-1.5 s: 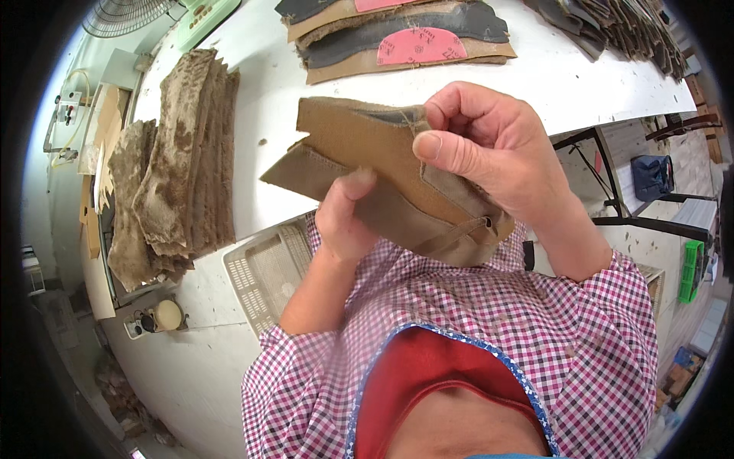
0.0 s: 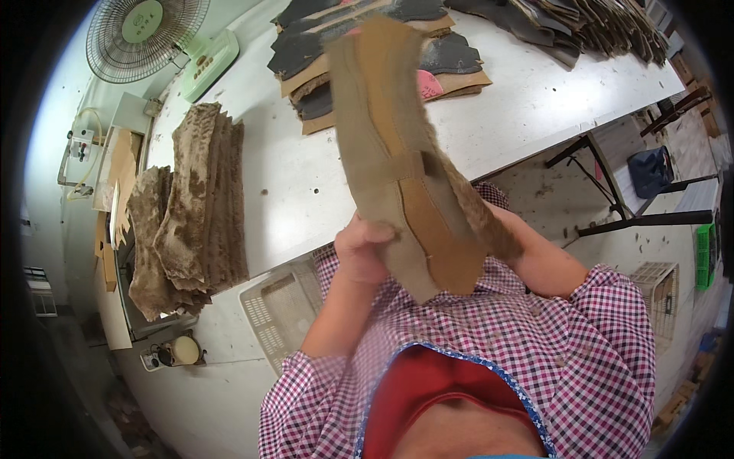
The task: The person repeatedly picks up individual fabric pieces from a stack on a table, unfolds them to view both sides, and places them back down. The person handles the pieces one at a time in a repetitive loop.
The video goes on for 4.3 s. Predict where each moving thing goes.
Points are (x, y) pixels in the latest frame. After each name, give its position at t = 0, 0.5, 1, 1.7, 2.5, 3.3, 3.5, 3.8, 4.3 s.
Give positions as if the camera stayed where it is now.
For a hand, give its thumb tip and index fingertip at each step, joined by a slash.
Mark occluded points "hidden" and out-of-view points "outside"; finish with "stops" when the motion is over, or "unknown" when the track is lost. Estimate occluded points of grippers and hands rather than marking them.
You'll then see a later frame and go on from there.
tan fur-lined boot upper: (401, 166) (407, 206) (388, 189) (335, 172) (335, 170) (321, 166) (328, 165) (343, 164) (354, 160)
left hand: (380, 233)/(407, 177) (358, 236)/(403, 207) (390, 261)/(396, 194) (362, 228)/(352, 173) (370, 227)/(363, 183) (375, 225)/(368, 198) (379, 221)/(370, 193) (391, 224)/(382, 195) (431, 224)/(411, 195)
right hand: (445, 166)/(410, 177) (450, 151)/(444, 144) (458, 107)/(446, 95) (438, 184)/(440, 162) (438, 213)/(448, 213) (424, 205)/(431, 190) (427, 210)/(432, 199) (429, 199)/(431, 187) (438, 185)/(437, 177)

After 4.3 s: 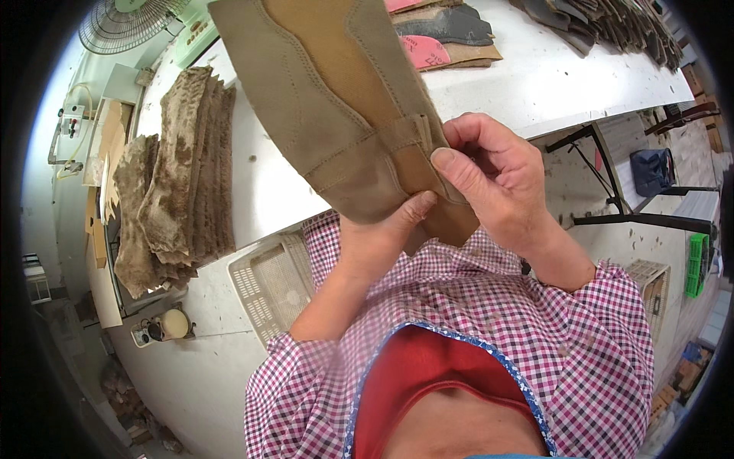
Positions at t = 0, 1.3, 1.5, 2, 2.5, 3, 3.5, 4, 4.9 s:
tan fur-lined boot upper: (350, 126) (438, 138) (429, 152) (313, 147) (301, 93) (382, 127) (388, 140) (447, 122) (436, 138)
left hand: (430, 199)/(410, 167) (423, 192)/(421, 162) (399, 186)/(404, 161) (280, 166)/(292, 141) (287, 117)/(283, 95) (413, 167)/(408, 152) (308, 134)/(312, 141) (312, 127)/(307, 110) (417, 126)/(412, 91)
right hand: (442, 157)/(440, 148) (525, 26)/(513, 35) (512, 24)/(495, 42) (422, 181)/(439, 167) (435, 171)/(453, 212) (403, 118)/(401, 107) (395, 146)/(388, 123) (389, 165)/(389, 130) (493, 108)/(515, 115)

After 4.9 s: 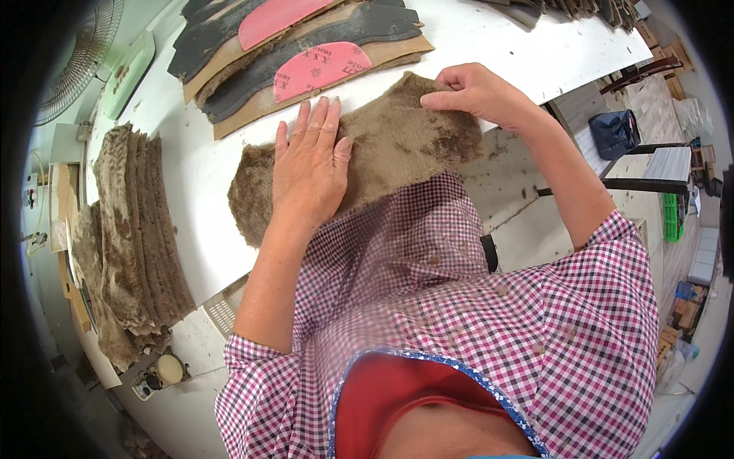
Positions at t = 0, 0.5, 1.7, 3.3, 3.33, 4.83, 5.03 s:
tan fur-lined boot upper: (367, 149) (367, 148) (322, 161) (110, 236) (110, 236) hidden (94, 282)
stack of brown fur pieces: (132, 235) (132, 235) (132, 235) (118, 261) (118, 261) hidden (106, 301)
left hand: (345, 140)/(334, 104) (350, 148)/(339, 107) (366, 128)/(356, 97) (160, 246)/(111, 231) (158, 248)/(111, 233) unknown
right hand: (424, 104)/(451, 106) (438, 81)/(450, 83) (416, 134)/(413, 80) (443, 96)/(442, 65) (443, 97)/(443, 65) (452, 77)/(450, 53) (451, 81)/(449, 55)

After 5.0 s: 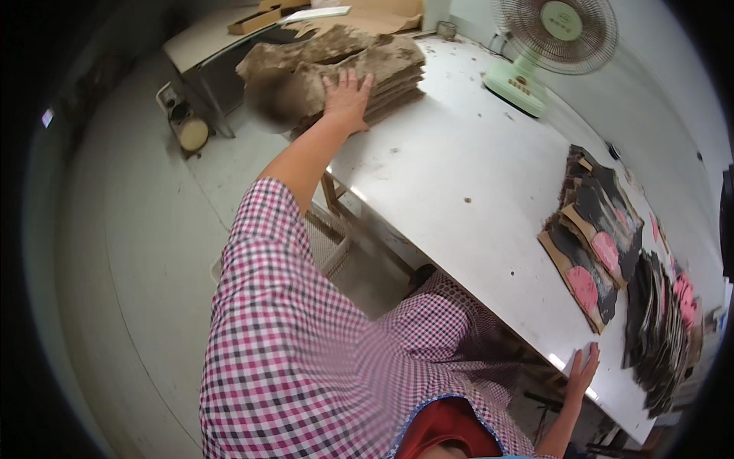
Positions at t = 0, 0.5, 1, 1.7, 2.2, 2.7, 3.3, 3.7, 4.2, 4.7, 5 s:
tan fur-lined boot upper: hidden (586, 225) (585, 224) (584, 254) (592, 316) (557, 326) (562, 317) (548, 329) (545, 325) (558, 305) (560, 312)
stack of grey and tan pieces with pink patches: (594, 235) (594, 235) (586, 248) (583, 258) stops
left hand: (367, 127)/(372, 74) (478, 125)/(465, 99) (586, 192)/(573, 198) (564, 229)/(553, 202) (567, 355)/(579, 351) (569, 291)/(580, 310) (550, 316)/(554, 319) (542, 326)/(557, 327) (541, 331)/(553, 339) (527, 349)/(538, 349) (536, 353)/(548, 352)
right hand: (579, 355)/(593, 344) (606, 340)/(611, 335) (627, 269)/(618, 271) (620, 299)/(614, 293) (605, 315)/(600, 306) (563, 358)/(564, 340) (573, 363)/(574, 347) (582, 353)/(574, 346) (581, 345)/(585, 339) (576, 363)/(577, 356) (577, 369)/(581, 362)

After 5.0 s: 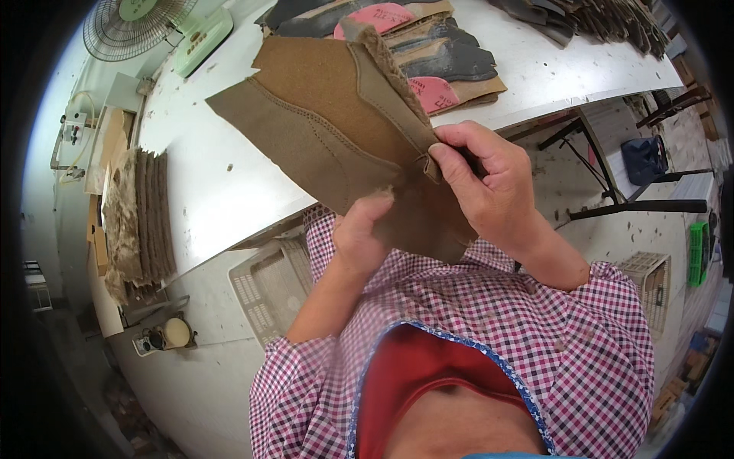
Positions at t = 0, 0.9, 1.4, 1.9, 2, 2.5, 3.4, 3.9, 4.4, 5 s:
tan fur-lined boot upper: (350, 138) (353, 163) (361, 174) (395, 167) (392, 157) (362, 152) (353, 148) (373, 163) (384, 168) (423, 110)
left hand: (377, 199)/(402, 170) (292, 139)/(320, 113) (304, 173)/(334, 140) (325, 152)/(358, 126) (312, 147)/(345, 123) (284, 142)/(313, 113) (298, 159)/(328, 117) (351, 165)/(379, 134) (367, 173)/(391, 144) (366, 177)/(401, 135)
right hand: (441, 152)/(438, 140) (429, 150)/(421, 142) (429, 87)/(406, 84) (410, 97)/(417, 86) (431, 100)/(437, 78) (419, 162)/(417, 142) (417, 162)/(427, 140) (431, 159)/(443, 146) (433, 148)/(444, 144) (478, 37)/(462, 46)

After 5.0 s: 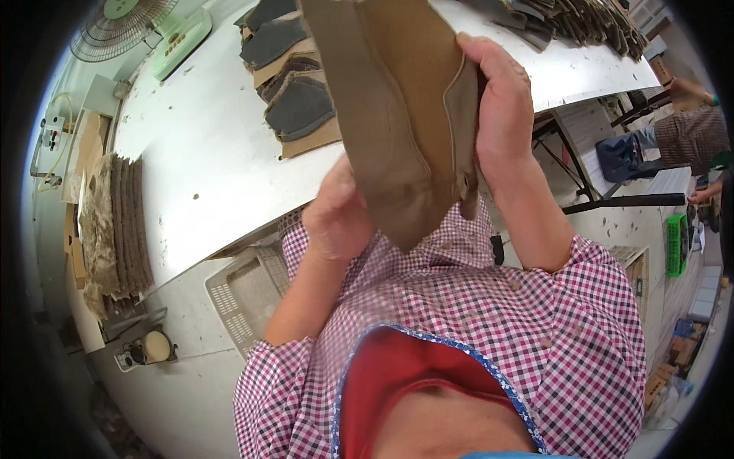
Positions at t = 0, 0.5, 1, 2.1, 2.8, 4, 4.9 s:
tan fur-lined boot upper: (407, 115) (414, 128) (416, 132) (385, 119) (358, 135) (350, 123) (358, 100)
left hand: (349, 183)/(383, 140) (381, 169)/(387, 148) (391, 233)/(405, 183) (374, 198)/(377, 144) (380, 192)/(381, 151) (395, 169)/(378, 140) (415, 185)/(397, 157)
right hand: (464, 42)/(448, 51) (483, 43)/(464, 38) (457, 37)/(440, 30) (439, 97)/(421, 98) (459, 86)/(457, 76) (438, 166)/(444, 163) (433, 151)/(437, 143)

